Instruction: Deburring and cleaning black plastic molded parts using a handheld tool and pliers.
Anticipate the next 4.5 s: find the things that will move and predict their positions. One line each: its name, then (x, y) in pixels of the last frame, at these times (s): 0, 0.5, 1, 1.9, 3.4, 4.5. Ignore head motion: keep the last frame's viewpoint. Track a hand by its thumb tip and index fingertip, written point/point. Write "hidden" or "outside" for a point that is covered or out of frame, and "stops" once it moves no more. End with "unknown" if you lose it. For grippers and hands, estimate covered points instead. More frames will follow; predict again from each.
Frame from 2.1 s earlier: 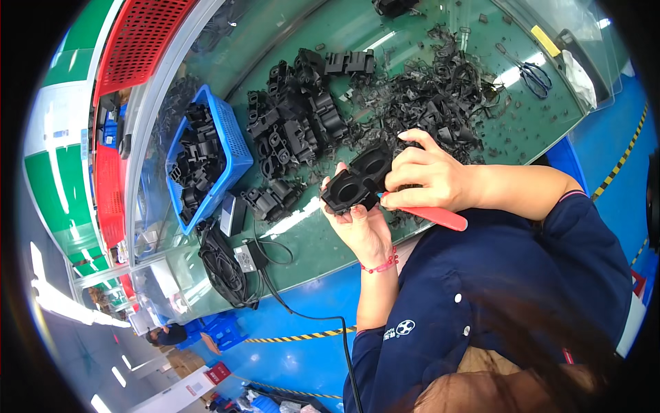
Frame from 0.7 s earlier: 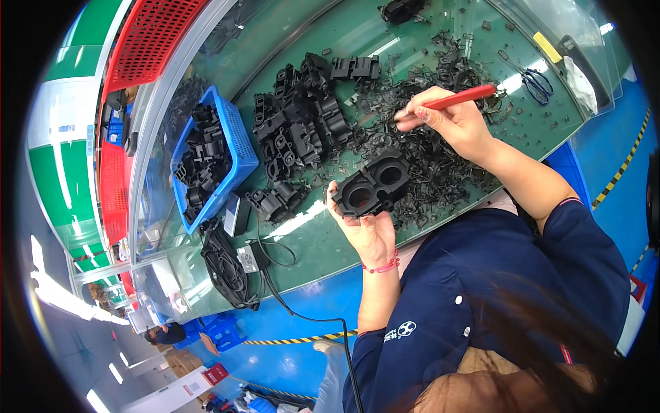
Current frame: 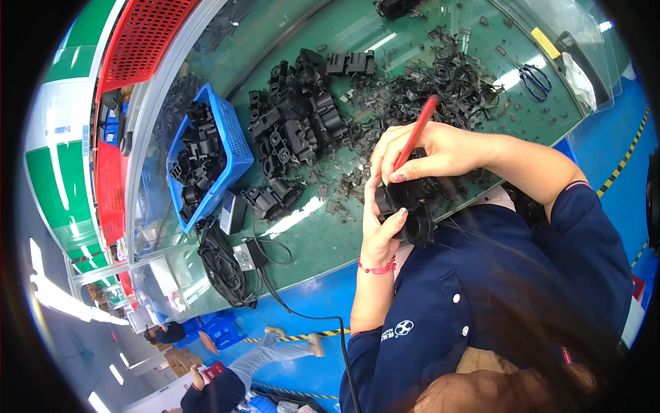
black molded plastic part: (406, 210) (412, 224) (403, 211) (333, 193) (374, 192) (366, 202)
red-handled deburring knife: (414, 139) (393, 166) (426, 106) (580, 23) (428, 101) (430, 144)
left hand: (406, 212)/(383, 167) (414, 219)/(399, 171) (403, 218)/(389, 167) (326, 205)/(309, 181) (367, 216)/(327, 175) (370, 222)/(324, 181)
right hand: (398, 183)/(383, 177) (402, 203)/(399, 203) (394, 108)/(383, 107) outside (405, 127)/(395, 118) (410, 184)/(400, 185)

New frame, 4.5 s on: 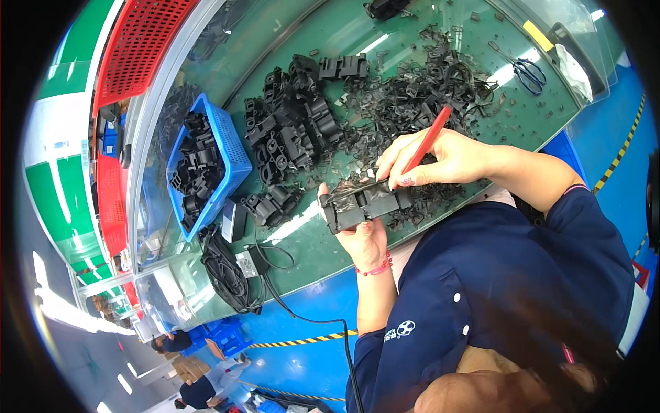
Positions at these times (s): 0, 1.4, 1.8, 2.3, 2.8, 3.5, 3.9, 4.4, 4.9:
black molded plastic part: (364, 205) (388, 204) (389, 204) (397, 206) (401, 209) (380, 197) (375, 196) (377, 200) (387, 202)
red-handled deburring knife: (424, 146) (406, 152) (408, 153) (431, 125) (413, 145) (417, 125) (418, 148) (418, 190) (426, 169)
left hand: (368, 226)/(321, 187) (374, 219)/(354, 172) (378, 217)/(357, 173) (392, 207)/(367, 172) (397, 203)/(370, 171) (367, 203)/(351, 168) (364, 209)/(349, 167) (372, 209)/(348, 183) (374, 209)/(350, 184)
right hand: (406, 186)/(396, 188) (389, 192)/(382, 192) (393, 195)/(384, 196) (394, 115)/(385, 109) (391, 182)/(381, 181) (397, 149)/(386, 154) (397, 180)/(386, 180) (396, 196)/(389, 193) (400, 190)/(392, 187)

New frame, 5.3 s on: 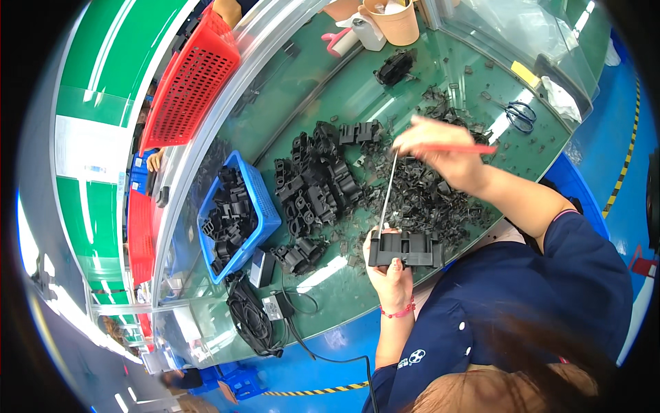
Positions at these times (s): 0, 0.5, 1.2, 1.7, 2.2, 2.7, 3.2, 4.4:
black molded plastic part: (405, 249) (415, 255) (424, 246) (406, 245) (378, 239) (378, 239) (379, 234) (364, 247)
red-handled deburring knife: (450, 149) (422, 171) (429, 162) (445, 122) (433, 188) (436, 188) (439, 194) (419, 187)
left hand: (397, 262)/(375, 231) (415, 270)/(393, 221) (431, 257)/(408, 214) (405, 251)/(383, 213) (367, 253)/(353, 232) (362, 252)/(357, 230) (367, 243)/(356, 231) (381, 261)/(340, 254)
right hand: (414, 155)/(407, 148) (408, 190)/(400, 181) (410, 187)/(403, 186) (430, 135)/(422, 144) (423, 212)/(410, 218) (417, 213)/(405, 216) (417, 209)/(408, 209) (398, 207)/(391, 212)

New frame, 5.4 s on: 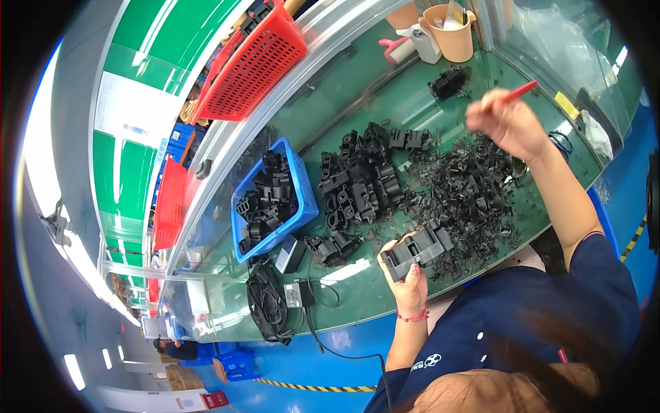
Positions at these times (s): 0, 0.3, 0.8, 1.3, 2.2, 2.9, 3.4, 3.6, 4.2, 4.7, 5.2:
black molded plastic part: (417, 250) (422, 249) (439, 246) (445, 255) (447, 259) (447, 263) (450, 264) (442, 266) (359, 299) (431, 275) (429, 282)
red-handled deburring knife: (507, 99) (487, 139) (463, 201) (458, 215) (459, 205) (469, 189) (460, 204) (479, 155) (584, 166) (487, 198) (462, 213)
left hand: (416, 267)/(391, 240) (415, 263)/(401, 236) (439, 255)/(414, 229) (449, 259)/(423, 232) (451, 259)/(431, 237) (454, 264)/(435, 238) (451, 271)/(442, 235) (435, 268)/(436, 234) (322, 317)/(344, 264) (409, 278)/(430, 233) (399, 275)/(439, 245)
right hand: (500, 104)/(483, 107) (464, 148)/(458, 143) (445, 222)/(434, 219) (442, 238)/(431, 236) (440, 227)/(429, 228) (449, 192)/(445, 192) (446, 223)/(442, 224) (457, 172)/(447, 173) (576, 162)/(544, 139) (469, 217)/(446, 213) (450, 246)/(439, 250)

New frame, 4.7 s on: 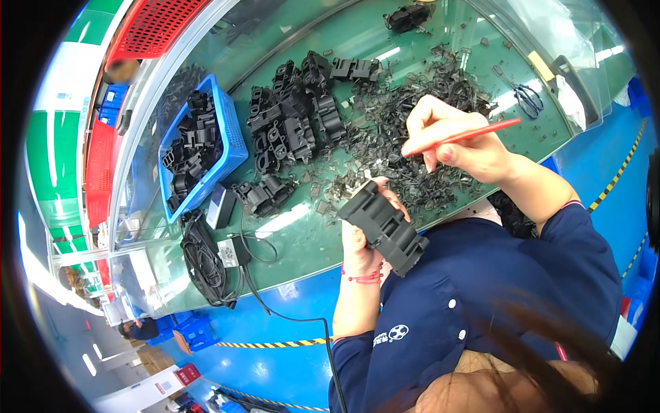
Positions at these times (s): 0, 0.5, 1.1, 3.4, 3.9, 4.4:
black molded plastic part: (384, 228) (382, 237) (379, 236) hidden hidden (221, 394)
red-handled deburring knife: (464, 135) (423, 153) (435, 185) hidden hidden hidden
left hand: (358, 234)/(379, 177) (343, 230)/(391, 192) (336, 213)/(402, 198) unknown
right hand: (440, 157)/(407, 150) (408, 194)/(394, 197) (403, 189)/(397, 192) unknown

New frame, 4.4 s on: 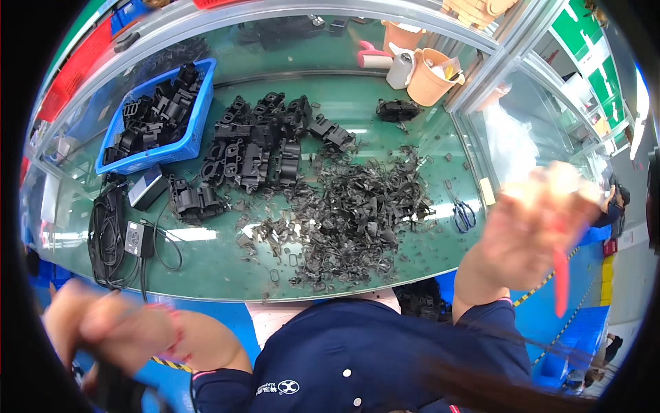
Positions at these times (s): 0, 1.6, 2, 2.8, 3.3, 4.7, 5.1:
black molded plastic part: (119, 390) (182, 395) (257, 364) (341, 313) (339, 262) (295, 248) (282, 258)
red-handled deburring knife: (560, 263) (530, 306) (477, 302) (420, 294) (446, 244) (359, 265) (390, 236)
left hand: (107, 389)/(84, 361) outside unknown
right hand: (532, 244)/(550, 201) (546, 352)/(578, 355) unknown

